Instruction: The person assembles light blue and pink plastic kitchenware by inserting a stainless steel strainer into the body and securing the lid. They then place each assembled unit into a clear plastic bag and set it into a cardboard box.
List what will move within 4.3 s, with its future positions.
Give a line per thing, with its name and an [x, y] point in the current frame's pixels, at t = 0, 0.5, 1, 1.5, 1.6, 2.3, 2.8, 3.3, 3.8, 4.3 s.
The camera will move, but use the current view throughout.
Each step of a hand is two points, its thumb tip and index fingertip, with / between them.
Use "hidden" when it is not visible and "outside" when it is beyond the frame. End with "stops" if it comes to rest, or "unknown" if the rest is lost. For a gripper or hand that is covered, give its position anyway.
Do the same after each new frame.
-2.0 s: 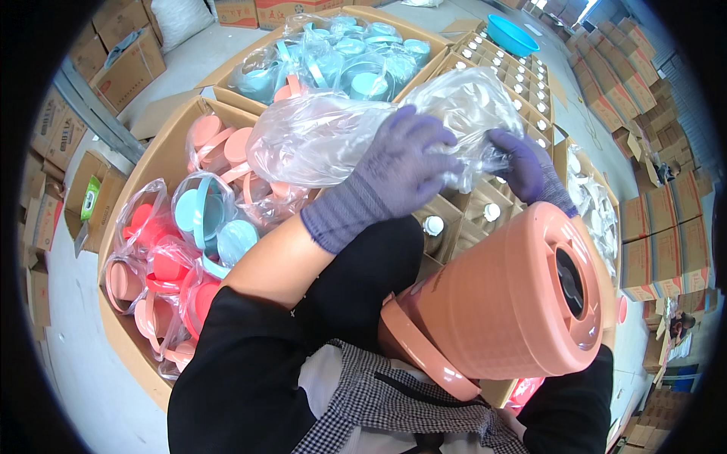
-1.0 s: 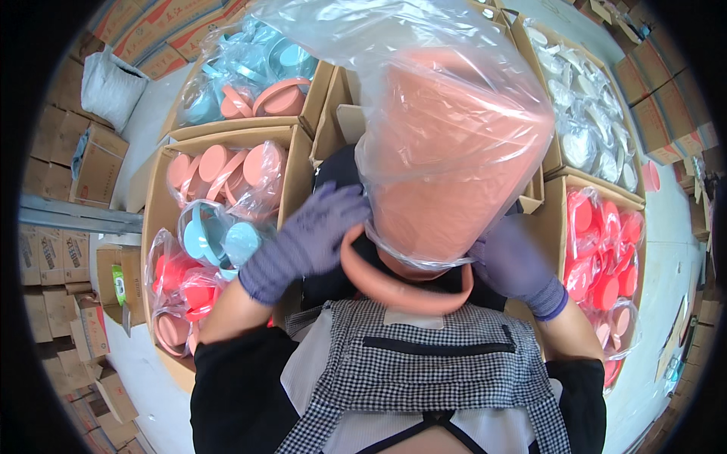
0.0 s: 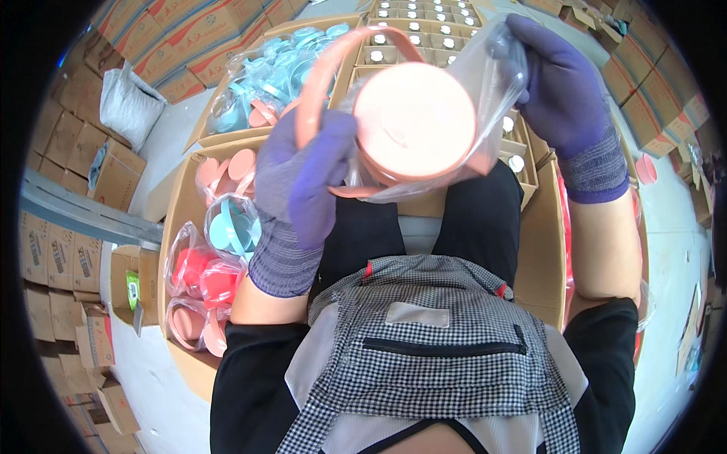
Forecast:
pink plastic thermos jug: [411, 131] [335, 139] [126, 182] [121, 173] [121, 170] [172, 106] [237, 120] [233, 112] stops
clear plastic bag: [471, 113] [269, 160] [133, 197] [121, 182] [121, 178] [172, 107] [237, 120] [228, 109] hidden hidden
light blue thermos jug body: [228, 117] [228, 117] [235, 122] [240, 127] [238, 120] [328, 11] [402, 25] [390, 55] [455, 67] [503, 89]
clear plastic bag: [228, 115] [228, 115] [232, 120] [234, 125] [232, 121] [324, 17] [403, 27] [383, 58] [400, 93] [313, 108]
light blue screw-on base lid: hidden hidden hidden hidden hidden hidden hidden [285, 65] [355, 82] [410, 73]
left hand: [345, 120]/[351, 114] [322, 106]/[311, 73] [75, 245]/[65, 232] [89, 218]/[81, 193] [91, 212]/[83, 192] [125, 120]/[123, 119] [213, 102]/[208, 108] [285, 91]/[283, 85] [262, 74]/[260, 76] [286, 53]/[280, 46]
right hand: [513, 34]/[481, 24] outside/[333, 4] [265, 76]/[253, 65] [256, 104]/[247, 109] [246, 100]/[241, 101] outside [514, 2]/outside [552, 45]/[545, 34] [569, 47]/[564, 45] [634, 78]/[626, 59]

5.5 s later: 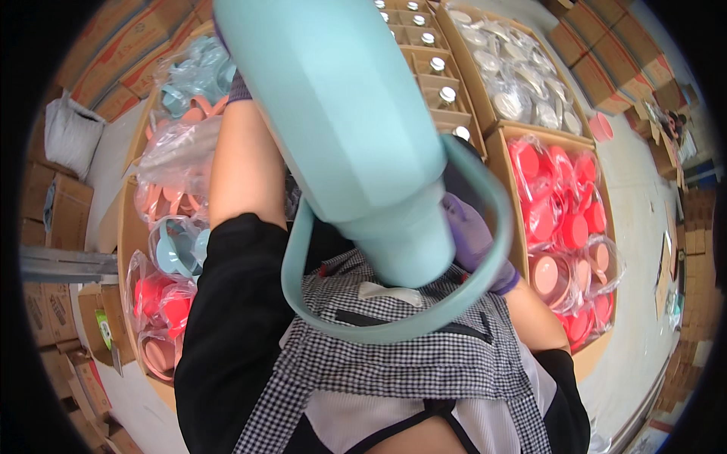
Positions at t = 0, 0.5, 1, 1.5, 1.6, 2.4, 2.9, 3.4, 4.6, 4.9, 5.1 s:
light blue thermos jug body: [346, 125] [374, 165] [402, 138] [403, 148] [418, 153] [384, 128] [384, 128] [384, 128] [384, 128] [392, 136] [389, 144]
light blue screw-on base lid: hidden [372, 84] [386, 54] [402, 51] [405, 49] [420, 29] [430, 92] [446, 90] stops
shiny silver thermos liner: [348, 143] [348, 143] [348, 143] [348, 143] [348, 143] [348, 143] [348, 143] hidden [398, 25] [393, 67] [386, 89]
left hand: [232, 25]/[260, 11] [325, 67]/[350, 83] [414, 102]/[413, 66] [387, 124]/[415, 60] [429, 122]/[461, 49] [387, 62]/[383, 25] [326, 132]/[339, 108] [348, 109]/[357, 89] [385, 65]/[340, 14] [367, 83]/[368, 32] [341, 94]/[373, 48]
right hand: [433, 224]/[433, 208] [441, 187]/[437, 178] [409, 57]/[386, 52] [419, 67]/[401, 52] [401, 57]/[380, 51] [400, 29]/[389, 19] [412, 97]/[422, 94] [399, 111]/[398, 106] [437, 81]/[434, 34] [434, 103]/[439, 62] [442, 127]/[447, 87]

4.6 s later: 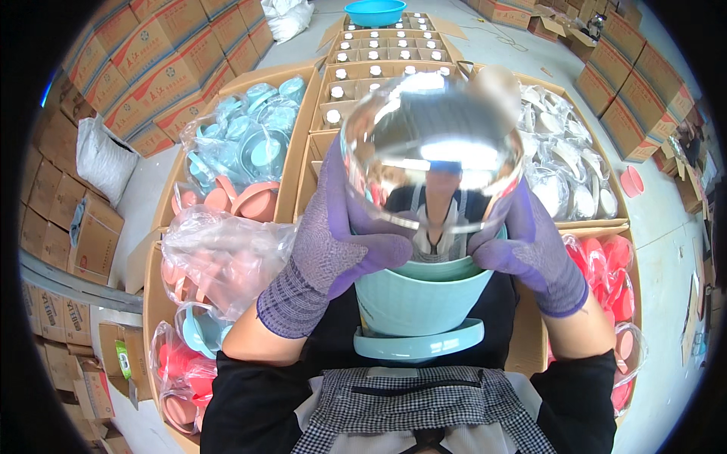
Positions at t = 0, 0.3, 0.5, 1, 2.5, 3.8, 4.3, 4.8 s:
light blue thermos jug body: [418, 301] [417, 305] [413, 310] [418, 301] [426, 306] [428, 278] [411, 290] [408, 291]
light blue screw-on base lid: [482, 200] [482, 200] [482, 200] [468, 197] [428, 216] [426, 202] [403, 204] [415, 210]
shiny silver thermos liner: [432, 168] [423, 225] [415, 238] [424, 244] hidden hidden hidden hidden
left hand: [412, 253]/[362, 137] [392, 261]/[396, 164] [364, 255]/[402, 183] [394, 269]/[426, 203] [369, 289]/[412, 207] [337, 174]/[364, 154] [343, 177]/[349, 173] [347, 190]/[377, 189]
right hand: [472, 250]/[473, 160] [465, 278]/[477, 205] [471, 297]/[483, 238] [469, 223]/[463, 192] [475, 206]/[444, 165] [461, 168]/[425, 153] [437, 201]/[423, 180] [437, 234]/[437, 213]

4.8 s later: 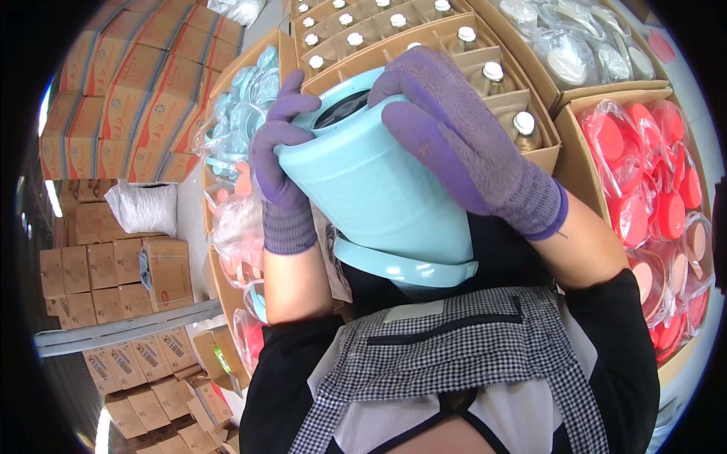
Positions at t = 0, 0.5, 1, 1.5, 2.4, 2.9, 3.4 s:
light blue thermos jug body: [392, 210] [398, 184] [392, 191] [383, 177] [377, 188] [361, 196] [363, 176]
light blue screw-on base lid: [352, 119] [357, 101] [341, 120] [368, 87] [358, 99] [329, 109] [330, 42]
left hand: [277, 134]/[318, 116] [295, 144]/[313, 105] [259, 131]/[297, 102] [329, 99]/[347, 74] [305, 100]/[319, 50] [293, 98]/[314, 62] [311, 40]/outside
right hand: [410, 133]/[396, 111] [394, 43]/[353, 69] [354, 98]/[342, 76] [369, 38]/[351, 52] [403, 35]/[365, 48] [393, 125]/[349, 79] outside/[339, 13]

